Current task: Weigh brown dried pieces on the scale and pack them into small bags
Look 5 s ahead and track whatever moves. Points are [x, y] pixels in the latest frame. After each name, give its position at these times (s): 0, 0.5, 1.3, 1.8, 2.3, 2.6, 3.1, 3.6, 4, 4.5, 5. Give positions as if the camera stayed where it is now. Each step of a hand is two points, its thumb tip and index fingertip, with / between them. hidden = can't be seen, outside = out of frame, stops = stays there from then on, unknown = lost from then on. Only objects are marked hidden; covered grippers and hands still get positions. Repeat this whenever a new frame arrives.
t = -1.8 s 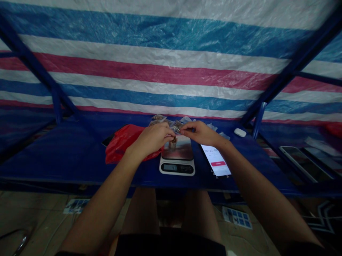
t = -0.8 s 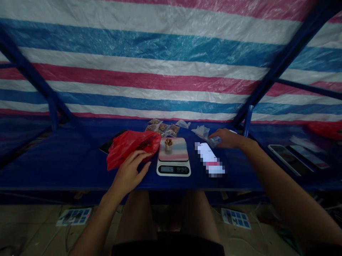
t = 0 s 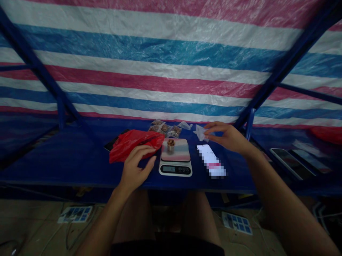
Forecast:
small clear plastic bag: [201, 133] [158, 151] [148, 153] [148, 156] [146, 149] [152, 152] [155, 147] [159, 147] [160, 148] [161, 146] [160, 144]
left hand: [153, 156]/[155, 151] [173, 158]/[164, 139] [140, 142]/[141, 131] [134, 144]/[139, 135] [154, 148]/[152, 136] [161, 157]/[156, 140] [164, 154]/[159, 142] [168, 155]/[164, 137] [170, 156]/[166, 139] [172, 153]/[167, 139] [173, 151]/[167, 135]
right hand: [205, 137]/[204, 136] [165, 158]/[166, 157] [163, 160]/[165, 157] [160, 165]/[160, 168] [179, 143]/[180, 139] [172, 149]/[175, 141] [170, 148]/[170, 142] [168, 151]/[164, 144] [168, 153]/[163, 147] [169, 149]/[163, 144] [172, 144]/[159, 139]

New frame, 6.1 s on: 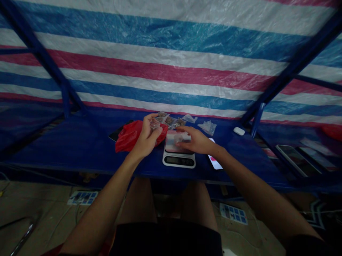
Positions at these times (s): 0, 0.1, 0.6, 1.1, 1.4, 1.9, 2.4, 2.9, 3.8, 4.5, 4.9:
red plastic bag: [133, 135] [133, 135] [133, 135] [133, 135] [133, 135] [133, 135] [133, 135] [133, 135] [133, 135] [144, 134] [140, 135]
small clear plastic bag: [155, 124] [160, 125] [169, 131] [167, 129] [171, 130] [182, 122] [186, 121] [185, 124] [186, 124] [185, 126] [186, 128]
left hand: [160, 127]/[157, 116] [165, 131]/[163, 116] [176, 138]/[171, 118] [171, 136]/[171, 128] [170, 137]/[173, 135] [161, 133]/[165, 132] [180, 173]/[184, 165] [190, 178]/[190, 161] [187, 179]/[187, 169] [129, 135]/[127, 132] [125, 128]/[126, 130]
right hand: [177, 143]/[174, 129] [176, 135]/[173, 125] [167, 127]/[169, 132] [169, 125]/[165, 125] [172, 126]/[167, 128] [188, 112]/[187, 115] [190, 118]/[192, 118] [186, 122]/[187, 124] [190, 126]/[187, 122] [188, 124]/[186, 124] [195, 137]/[193, 131]

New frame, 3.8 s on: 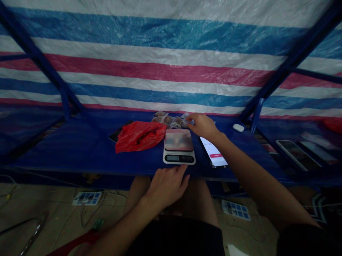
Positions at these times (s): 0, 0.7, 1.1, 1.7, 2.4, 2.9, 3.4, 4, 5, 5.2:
red plastic bag: [139, 136] [143, 134] [139, 135] [140, 136] [140, 137] [140, 137] [135, 130] [137, 129] [135, 139] [135, 138]
small clear plastic bag: [185, 122] [183, 124] [184, 126] [188, 119] [186, 120] [182, 121] [176, 122] stops
left hand: [186, 176]/[187, 166] [128, 136]/[127, 132] [123, 129]/[125, 130] [126, 128]/[127, 130] [127, 130]/[128, 132] [125, 129]/[125, 131] [124, 121]/[122, 121] [124, 115]/[126, 112] [141, 151]/[139, 138] [140, 149]/[140, 141]
right hand: [188, 124]/[185, 120] [186, 122]/[184, 123] [194, 135]/[192, 129] [193, 118]/[193, 121] [191, 120]/[192, 122] [187, 117]/[184, 116] [149, 144]/[140, 139] [153, 151]/[154, 151] [147, 146]/[143, 141] [148, 142]/[145, 141]

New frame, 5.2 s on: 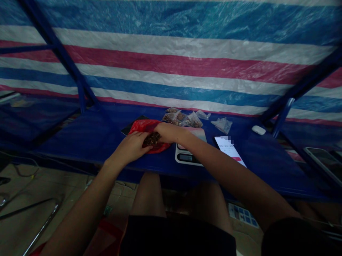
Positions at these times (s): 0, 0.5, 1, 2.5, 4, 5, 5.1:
handful of brown dried pieces: hidden hidden [152, 136] [193, 130] [193, 131] [191, 133] [191, 134]
left hand: [152, 145]/[152, 137] [157, 152]/[156, 150] [156, 154]/[158, 156] [157, 153]/[163, 150] stops
right hand: [160, 139]/[157, 137] [153, 137]/[154, 137] [156, 136]/[153, 137] [193, 136]/[185, 135] [195, 136]/[187, 136] [189, 133]/[185, 136] [190, 133]/[185, 135]

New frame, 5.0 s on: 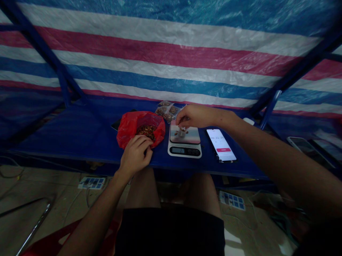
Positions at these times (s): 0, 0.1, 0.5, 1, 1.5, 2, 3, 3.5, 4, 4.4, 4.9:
red plastic bag: [141, 128] [141, 128] [141, 128] [141, 128] [141, 128] [141, 128] [141, 128] [142, 130] [138, 130] [134, 113] [132, 105]
left hand: [148, 147]/[154, 146] [148, 147]/[154, 146] [149, 146]/[155, 144] [170, 135]/[169, 133] [180, 125]/[180, 125] [176, 130]/[174, 133] [154, 124]/[155, 126] [141, 131]/[147, 129] [133, 130]/[140, 126] [128, 117]/[133, 117] [139, 115]/[142, 111]
right hand: [181, 126]/[176, 129] [181, 126]/[176, 128] [179, 124]/[176, 126] [190, 131]/[186, 133] [189, 125]/[186, 128] [190, 125]/[186, 127] [208, 139]/[207, 143] [172, 123]/[166, 125] [156, 126]/[155, 128] [157, 131]/[157, 125] unknown

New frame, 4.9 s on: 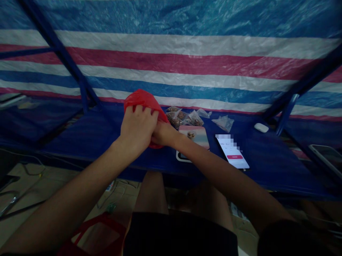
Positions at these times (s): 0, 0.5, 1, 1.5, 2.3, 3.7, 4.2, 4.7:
red plastic bag: [145, 112] [147, 119] [146, 124] [145, 123] [151, 125] stops
pinch of brown dried pieces: hidden hidden hidden [162, 128] [190, 128] [192, 131] stops
left hand: [150, 121]/[153, 117] [149, 128]/[151, 129] [154, 136]/[158, 133] [156, 134]/[160, 137] [164, 133]/[167, 136] [190, 132]/[193, 132] [191, 130]/[196, 130] [192, 131]/[197, 129]

